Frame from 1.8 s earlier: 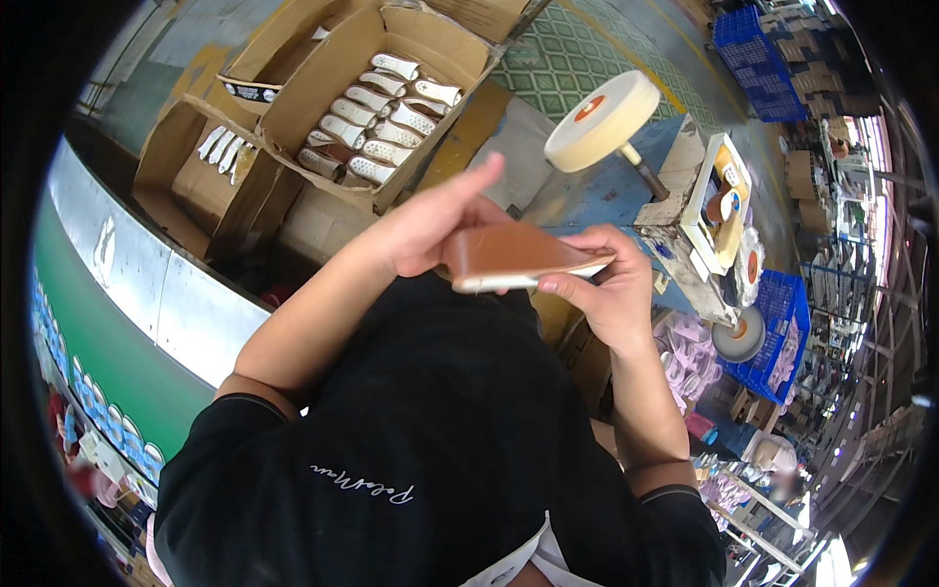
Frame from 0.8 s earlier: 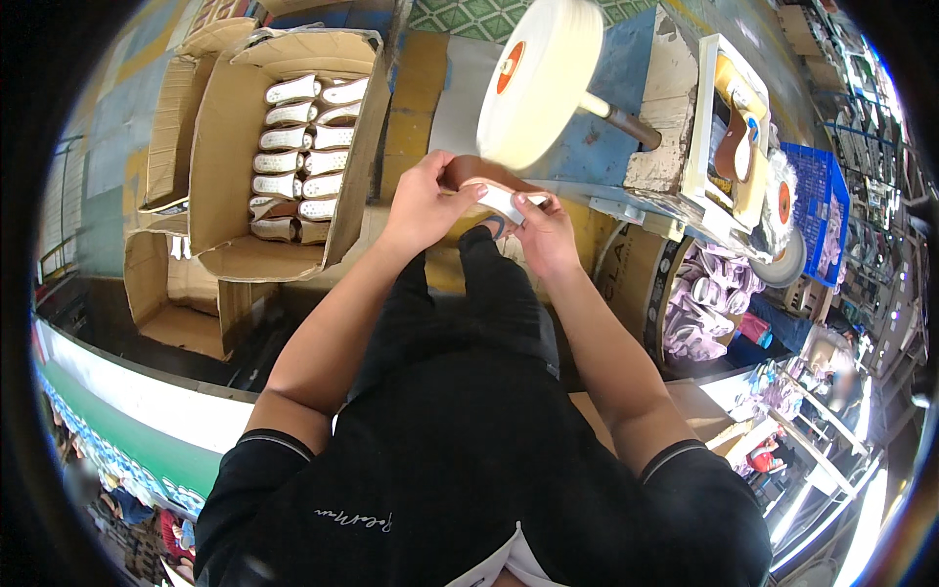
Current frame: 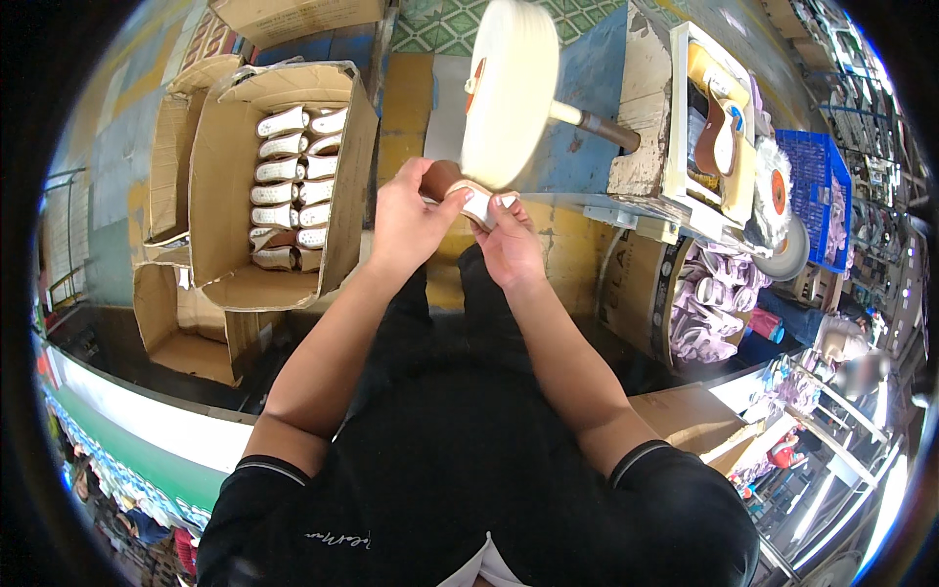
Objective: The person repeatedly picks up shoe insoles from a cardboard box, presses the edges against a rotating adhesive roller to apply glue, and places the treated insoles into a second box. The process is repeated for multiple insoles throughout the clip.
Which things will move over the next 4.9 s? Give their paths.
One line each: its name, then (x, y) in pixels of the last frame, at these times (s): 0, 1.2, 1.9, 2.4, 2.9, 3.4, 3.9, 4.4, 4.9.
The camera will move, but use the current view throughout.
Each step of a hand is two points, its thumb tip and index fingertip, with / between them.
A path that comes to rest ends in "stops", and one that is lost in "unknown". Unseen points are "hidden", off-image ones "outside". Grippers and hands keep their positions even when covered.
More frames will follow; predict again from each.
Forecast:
brown wedge sole with white top: (462, 191) (433, 265) (477, 199) (471, 204) (481, 200) (480, 200) (468, 272) (443, 238) (473, 211)
left hand: (465, 192)/(439, 171) (411, 304)/(382, 271) (490, 221)/(460, 212) (501, 210)/(466, 202) (498, 208)/(467, 201) (498, 214)/(467, 200) (422, 304)/(421, 242) (414, 208)/(448, 207) (465, 187)/(489, 196)
right hand: (497, 196)/(498, 197) (469, 277)/(469, 248) (499, 187)/(494, 180) (497, 174)/(483, 164) (501, 180)/(481, 170) (504, 184)/(485, 175) (501, 323)/(480, 254) (414, 287)/(447, 258) (443, 240)/(470, 218)

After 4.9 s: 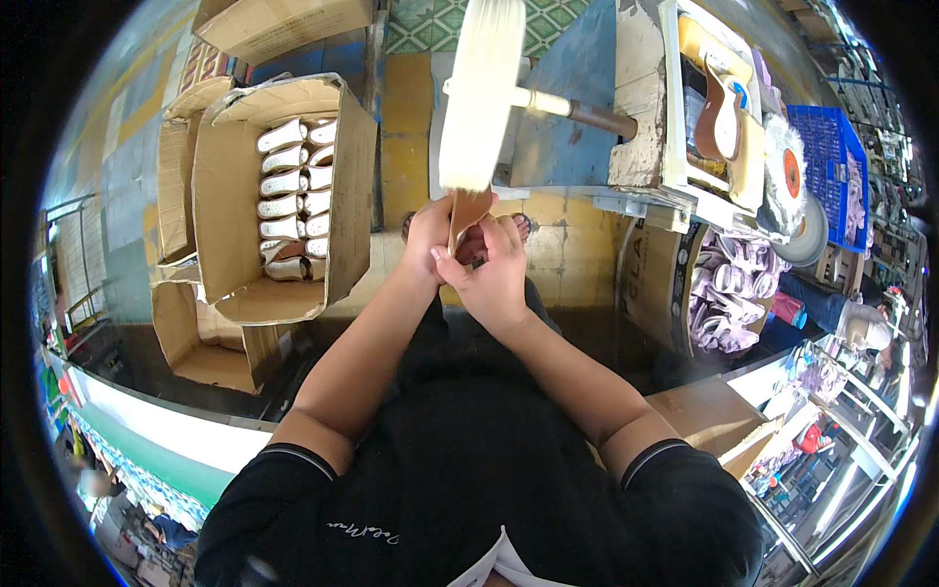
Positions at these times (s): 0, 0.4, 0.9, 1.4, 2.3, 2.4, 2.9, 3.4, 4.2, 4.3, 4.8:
brown wedge sole with white top: (468, 214) (462, 216) (461, 211) (430, 346) (372, 567) (376, 570) (396, 421) (427, 427) (433, 458) (435, 456) (781, 133)
left hand: (459, 190)/(486, 197) (459, 190)/(488, 194) (454, 182)/(486, 186) (383, 265)/(445, 226) (305, 474)/(333, 370) (304, 472)/(332, 368) (335, 313)/(392, 269) (374, 350)/(393, 272) (389, 369)/(374, 329) (397, 375)/(378, 331) (426, 332)/(400, 271)
right hand: (438, 248)/(465, 223) (434, 258)/(466, 227) (435, 250)/(464, 216) (420, 375)/(440, 316) (420, 477)/(391, 427) (423, 480)/(391, 433) (429, 393)/(416, 325) (468, 360)/(430, 323) (438, 395)/(412, 365) (439, 396)/(416, 364) (754, 130)/(791, 130)

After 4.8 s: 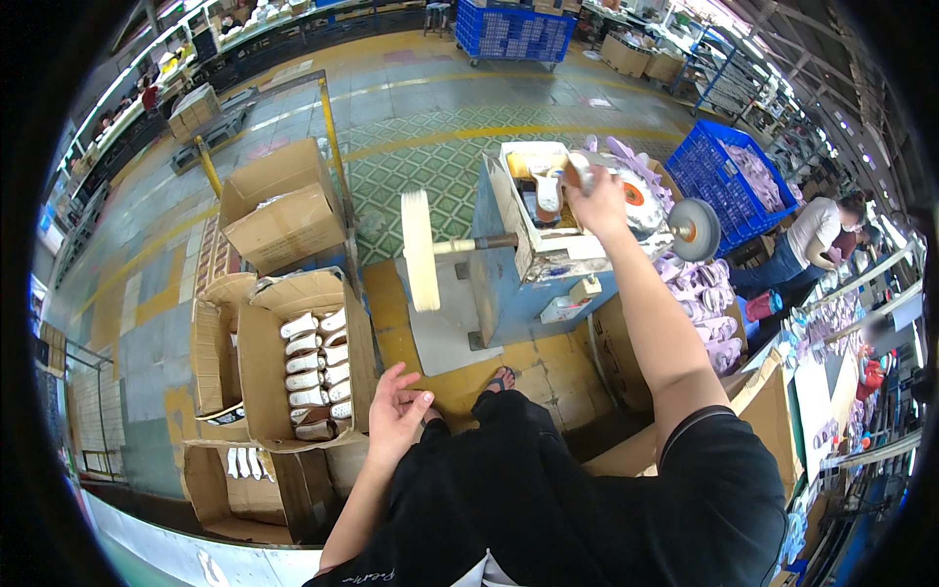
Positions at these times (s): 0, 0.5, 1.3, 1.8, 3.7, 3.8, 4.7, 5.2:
brown wedge sole with sticker: (547, 195) (547, 195) (426, 363) (371, 382) (360, 411) stops
left hand: (427, 396)/(403, 364) (446, 392)/(431, 375) (405, 390)/(384, 351) (352, 410)/(342, 395) (366, 442)/(338, 418) (365, 441)/(336, 417) (366, 438)/(337, 419) (366, 434)/(344, 416)
right hand: (570, 187)/(595, 168) (533, 206)/(557, 191) (452, 366)/(436, 346) (402, 403)/(383, 352) (395, 426)/(349, 378) (393, 424)/(347, 378) (403, 422)/(366, 425) (395, 419)/(358, 386)

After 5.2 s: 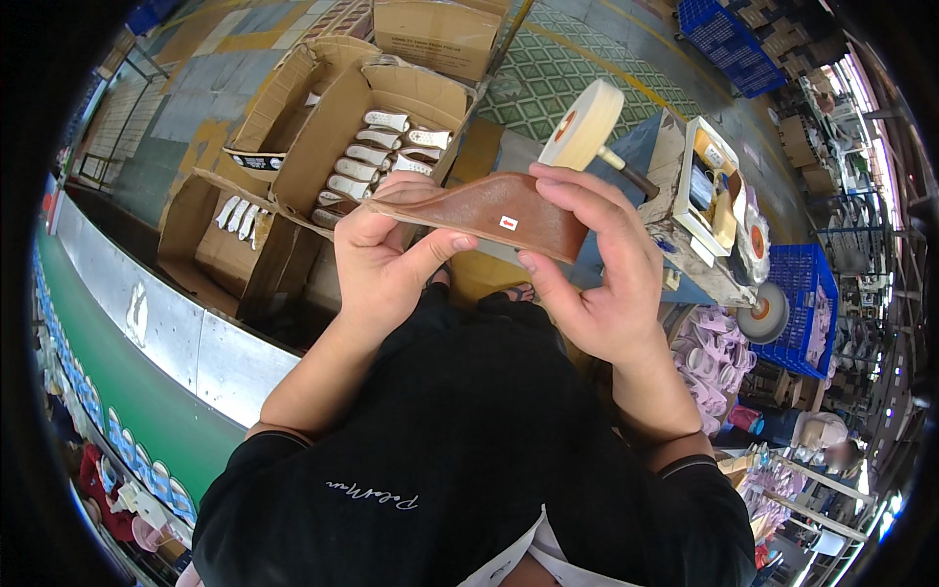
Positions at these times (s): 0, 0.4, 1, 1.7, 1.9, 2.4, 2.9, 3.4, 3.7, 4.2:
brown wedge sole with sticker: (502, 214) (522, 191) (476, 214) (465, 213) (468, 216) (440, 200) (326, 143) (329, 66) (326, 81) (320, 70)
left hand: (468, 247)/(458, 211) (451, 193)/(408, 146) (467, 216)/(468, 188) (462, 207)/(465, 198) (471, 211)/(470, 202) (436, 195)/(438, 203) (322, 135)/(326, 150) (320, 65)/(331, 69) (314, 88)/(334, 86) (309, 77)/(328, 81)
right hand: (531, 253)/(545, 187) (537, 233)/(571, 168) (484, 255)/(510, 187) (652, 185)/(657, 178) (697, 198)/(695, 186) (719, 194)/(717, 190) (723, 199)/(725, 205) (724, 206)/(724, 210) stops

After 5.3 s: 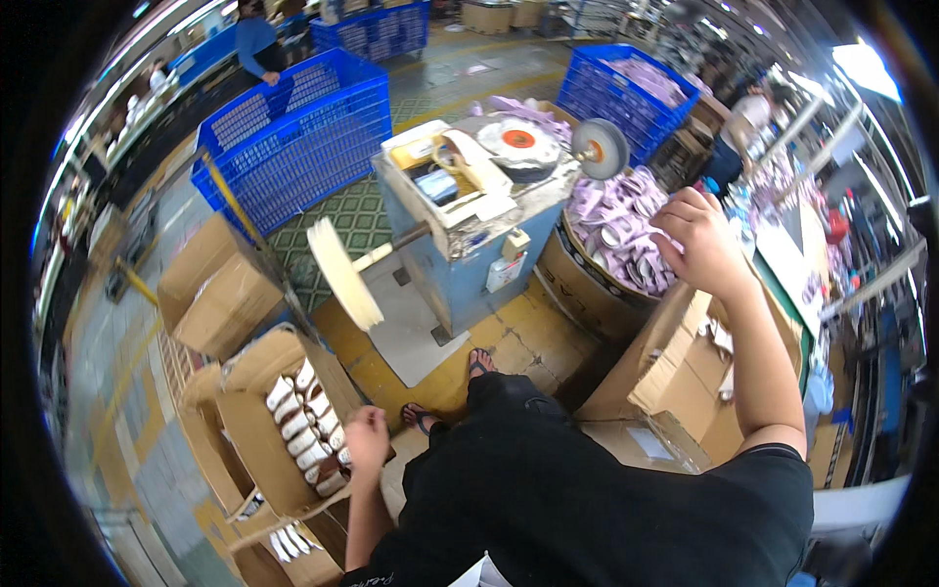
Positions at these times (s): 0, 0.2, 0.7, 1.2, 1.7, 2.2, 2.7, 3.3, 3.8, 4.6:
brown wedge sole with sticker: hidden hidden (700, 315) (700, 315) (700, 315) (691, 299) (682, 346) (645, 310) (550, 351) (502, 376)
brown wedge sole with white top: hidden hidden hidden hidden hidden hidden hidden (603, 246) (544, 315) (455, 409)
left hand: (384, 414)/(380, 414) (450, 417)/(445, 408) (439, 418)/(431, 406) (429, 427)/(420, 419) (414, 432)/(412, 429) (404, 434)/(399, 433) (407, 430)/(403, 429) (563, 308)/(569, 250) (506, 286)/(531, 283) (456, 396)/(489, 338)
right hand: (661, 239)/(663, 231) (723, 291)/(724, 282) (719, 385)/(728, 392) (674, 376)/(684, 368) (653, 380)/(674, 370) (689, 315)/(702, 304) (668, 344)/(678, 345) (620, 323)/(631, 260) (556, 349)/(555, 334) (543, 311)/(547, 333)

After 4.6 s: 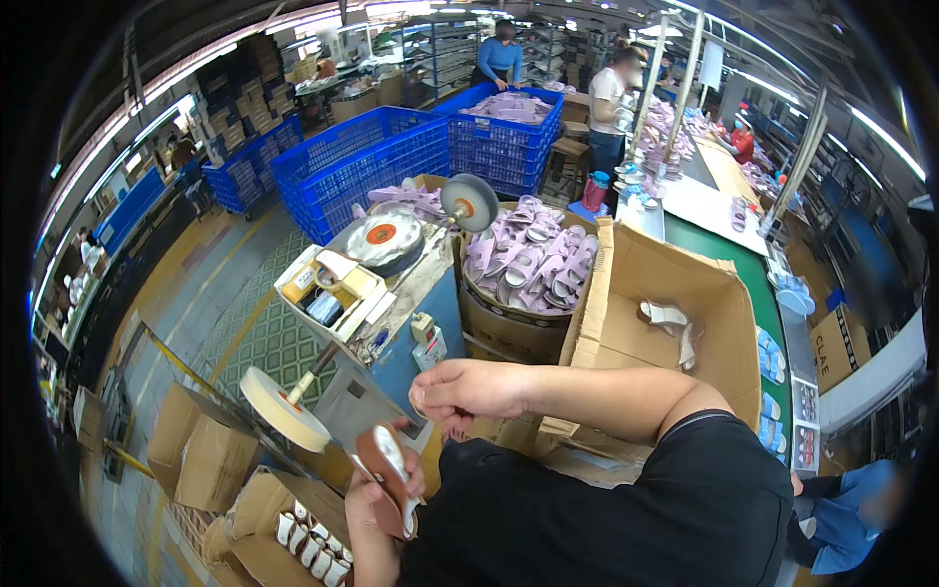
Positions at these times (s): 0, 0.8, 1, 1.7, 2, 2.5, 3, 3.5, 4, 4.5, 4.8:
brown wedge sole with sticker: (393, 462) (358, 513) (354, 508) (334, 481) (330, 483) (338, 498) (348, 485) (354, 487) (323, 473) (316, 454) (305, 435)
brown wedge sole with white top: (381, 499) (365, 544) (371, 544) (364, 523) (374, 521) (378, 536) (378, 519) (375, 517) (354, 508) (363, 512) (362, 513)
left hand: (370, 489)/(394, 429) (335, 523)/(355, 489) (329, 522)/(352, 491) (323, 507)/(333, 474) (330, 502)/(333, 466) (336, 517)/(335, 480) (331, 504)/(347, 479) (349, 496)/(347, 471) (299, 503)/(326, 468) (308, 505)/(332, 468) (311, 507)/(332, 473)
right hand: (413, 394)/(427, 411) (360, 299)/(371, 300) (333, 289)/(338, 290) (358, 496)/(353, 456) (364, 516)/(371, 486) (375, 533)/(360, 487) (392, 514)/(378, 480) (394, 512)/(384, 487) (390, 482)/(354, 470) (378, 465)/(348, 441) (368, 448)/(339, 415)

